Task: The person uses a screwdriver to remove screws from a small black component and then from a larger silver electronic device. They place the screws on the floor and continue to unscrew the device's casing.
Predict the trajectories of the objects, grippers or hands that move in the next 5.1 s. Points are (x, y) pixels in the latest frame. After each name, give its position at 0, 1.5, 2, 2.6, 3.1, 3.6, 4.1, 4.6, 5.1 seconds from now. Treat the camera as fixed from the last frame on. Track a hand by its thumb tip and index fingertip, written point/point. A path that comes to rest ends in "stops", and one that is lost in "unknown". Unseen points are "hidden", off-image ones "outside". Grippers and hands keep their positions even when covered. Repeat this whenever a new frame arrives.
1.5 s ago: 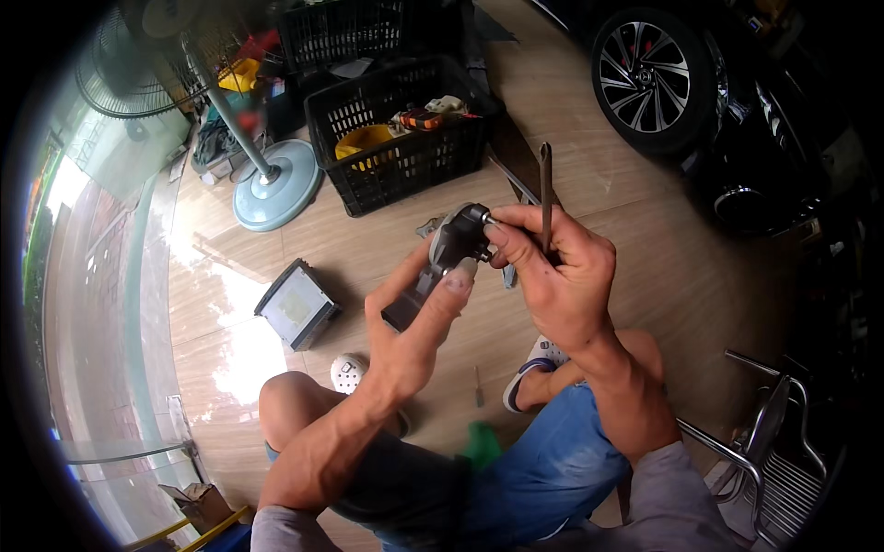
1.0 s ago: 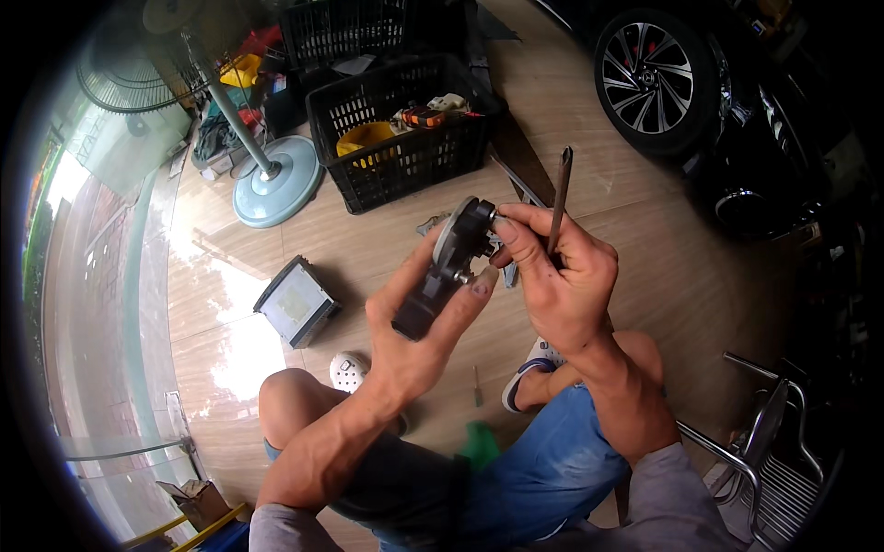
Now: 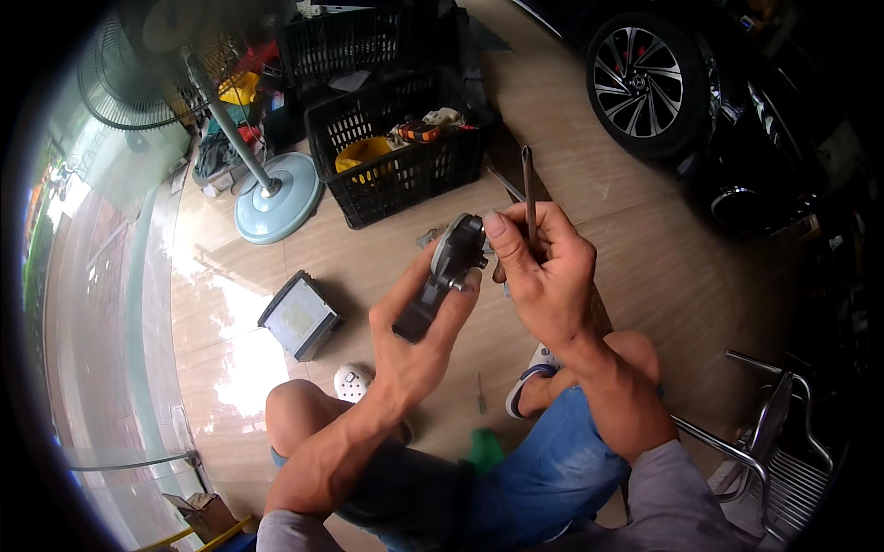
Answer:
right hand: (502, 208)/(499, 227) (487, 228)/(491, 228) stops

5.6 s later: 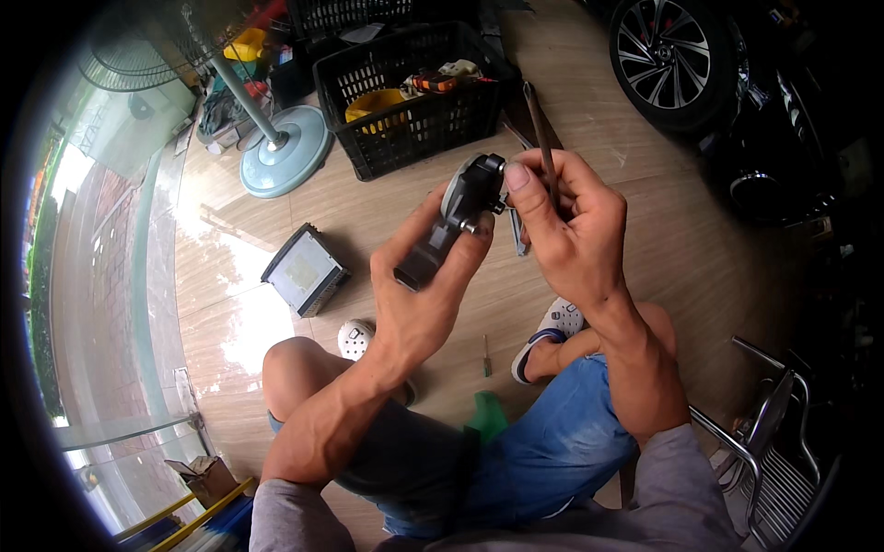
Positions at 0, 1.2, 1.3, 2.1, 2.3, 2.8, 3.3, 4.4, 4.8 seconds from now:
black window motor: (454, 215) (434, 200) (434, 199) (443, 206) (453, 195) (355, 155) (370, 201) (379, 198) (401, 192)
red-handled screwdriver: (548, 166) (496, 163) (494, 162) (515, 163) (520, 152) (496, 177) (498, 208) (545, 137) (558, 125)
left hand: (481, 232)/(461, 188) (459, 211)/(456, 191) (460, 212)/(455, 184) (461, 220)/(455, 195) (467, 213)/(460, 188) (371, 162)/(375, 155) (356, 176)/(374, 184) (380, 190)/(388, 194) (404, 191)/(414, 196)
right hand: (506, 181)/(511, 172) (489, 174)/(497, 163) (482, 174)/(490, 161) (487, 171)/(493, 179) (496, 167)/(500, 180) (496, 218)/(491, 179) (504, 230)/(495, 191) (553, 179)/(553, 146) (578, 167)/(620, 130)

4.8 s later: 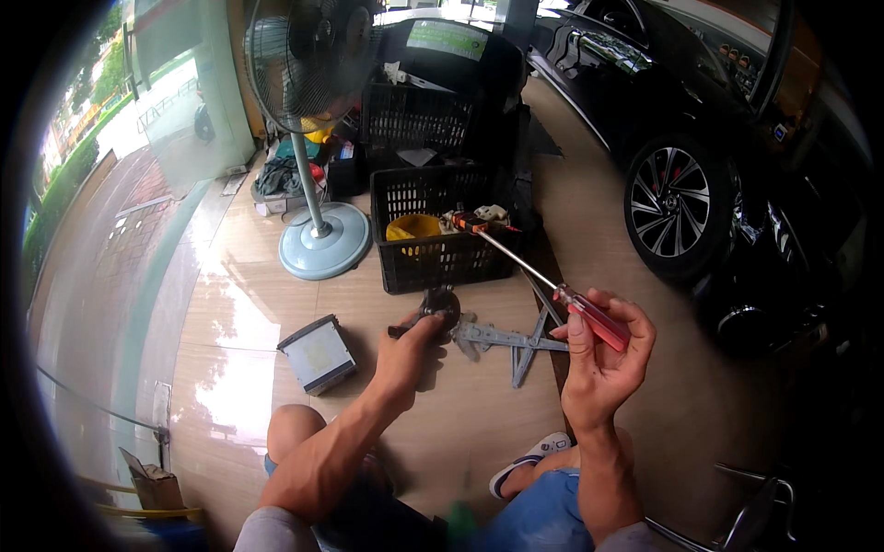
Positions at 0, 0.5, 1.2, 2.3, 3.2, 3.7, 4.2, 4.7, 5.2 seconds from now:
black window motor: (434, 315) (423, 299) (432, 298) (434, 297) (431, 297) (427, 298) (430, 301) stops
red-handled screwdriver: (559, 290) (524, 340) (532, 339) (535, 336) (534, 332) (527, 326) (527, 331) (542, 334) (545, 326)
left hand: (437, 315)/(442, 320) (429, 305)/(438, 300) (435, 302)/(446, 298) (442, 299)/(449, 302) (437, 298)/(447, 300) (437, 300)/(442, 300) (440, 305)/(443, 296) (448, 307)/(453, 305) (450, 309)/(456, 309)
right hand: (569, 320)/(601, 295) (555, 369)/(608, 336) (569, 364)/(608, 333) (564, 359)/(609, 333) (567, 352)/(607, 327) (558, 346)/(584, 318) (568, 345)/(595, 313) (576, 340)/(602, 307) (584, 325)/(620, 282)

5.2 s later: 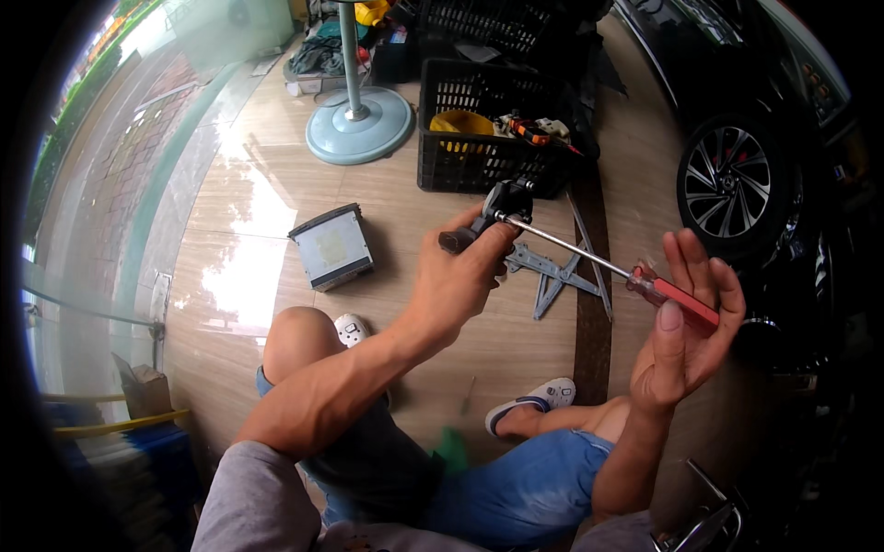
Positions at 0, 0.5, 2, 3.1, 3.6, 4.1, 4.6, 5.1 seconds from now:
black window motor: (495, 213) (490, 209) (481, 200) (491, 210) (487, 207) (483, 205) stops
left hand: (513, 223)/(516, 224) (506, 217)/(510, 215) (504, 210)/(503, 199) (513, 220)/(514, 214) (513, 218)/(512, 214) (510, 214)/(510, 211) (508, 213)/(509, 208) (506, 213)/(505, 206)
right hand: (672, 289)/(716, 252) (690, 287)/(712, 257) (673, 290)/(703, 257) (671, 291)/(702, 256) (680, 291)/(715, 250) (677, 297)/(715, 248) (659, 301)/(703, 257) (657, 286)/(685, 267)

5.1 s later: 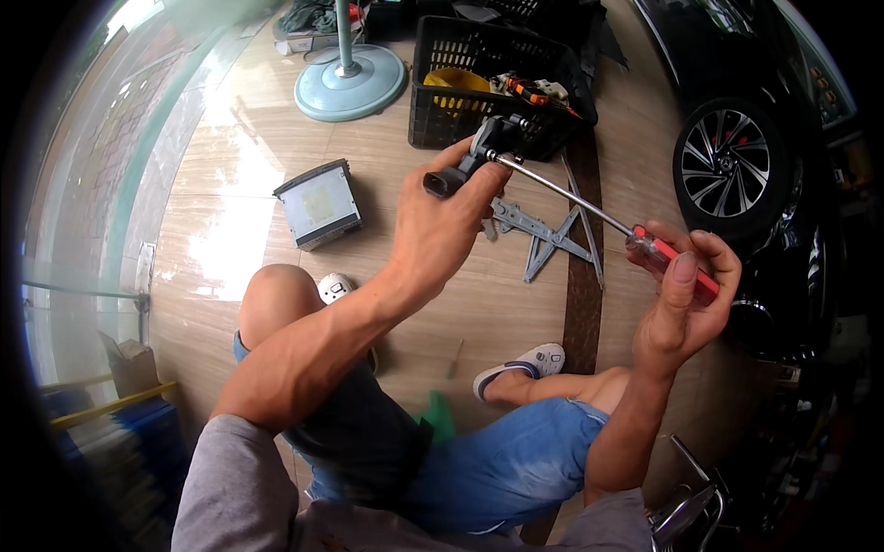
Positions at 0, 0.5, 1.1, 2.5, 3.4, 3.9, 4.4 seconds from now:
black window motor: (478, 152) (479, 151) (474, 148) (463, 139) (492, 155) (498, 154) (490, 148)
red-handled screwdriver: (622, 229) (625, 223) (622, 220) (615, 217) (656, 214) stops
left hand: (507, 162)/(504, 156) (504, 165)/(500, 155) (498, 155)/(495, 151) (483, 149)/(465, 121) (514, 168)/(508, 159) (519, 170)/(504, 142) (514, 164)/(499, 135)
right hand: (664, 249)/(692, 234) (680, 250)/(710, 226) (681, 257)/(710, 227) (653, 261)/(683, 248) (691, 254)/(717, 243) (702, 265)/(722, 247) (699, 265)/(720, 250)

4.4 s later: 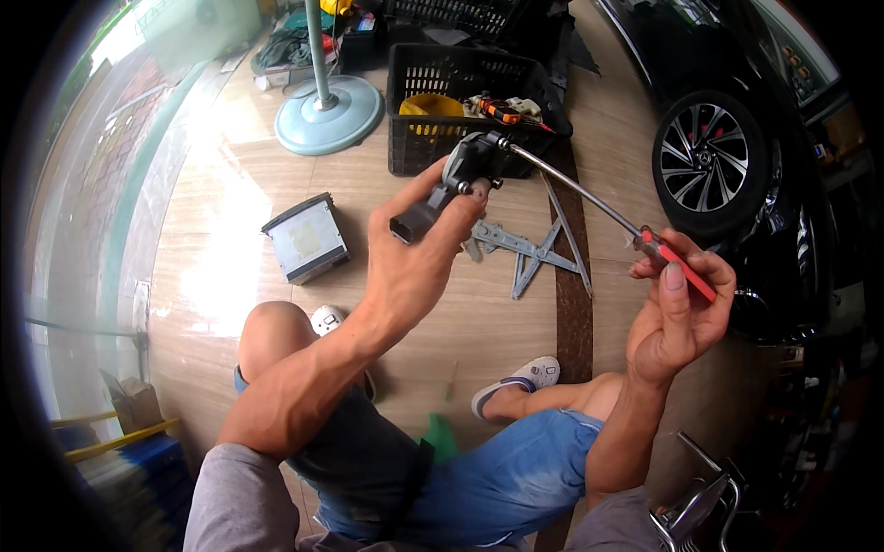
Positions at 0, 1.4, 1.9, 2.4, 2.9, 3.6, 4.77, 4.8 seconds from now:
black window motor: (457, 178) (465, 191) (449, 199) (457, 204) (460, 203) stops
red-handled screwdriver: (628, 226) (633, 229) (643, 227) (610, 252) (608, 255) (594, 258) stops
left hand: (480, 192)/(467, 164) (487, 208)/(477, 175) (461, 173)/(472, 181) (455, 172)/(478, 190) (458, 174)/(479, 190) (460, 183)/(471, 195) (466, 187)/(474, 192) (467, 188)/(475, 192)
right hand: (672, 268)/(693, 251) (676, 254)/(701, 251) (680, 254)/(705, 242) (660, 268)/(691, 242) (649, 265)/(684, 248) (635, 265)/(663, 235) (623, 272)/(662, 253) (622, 273)/(661, 254)

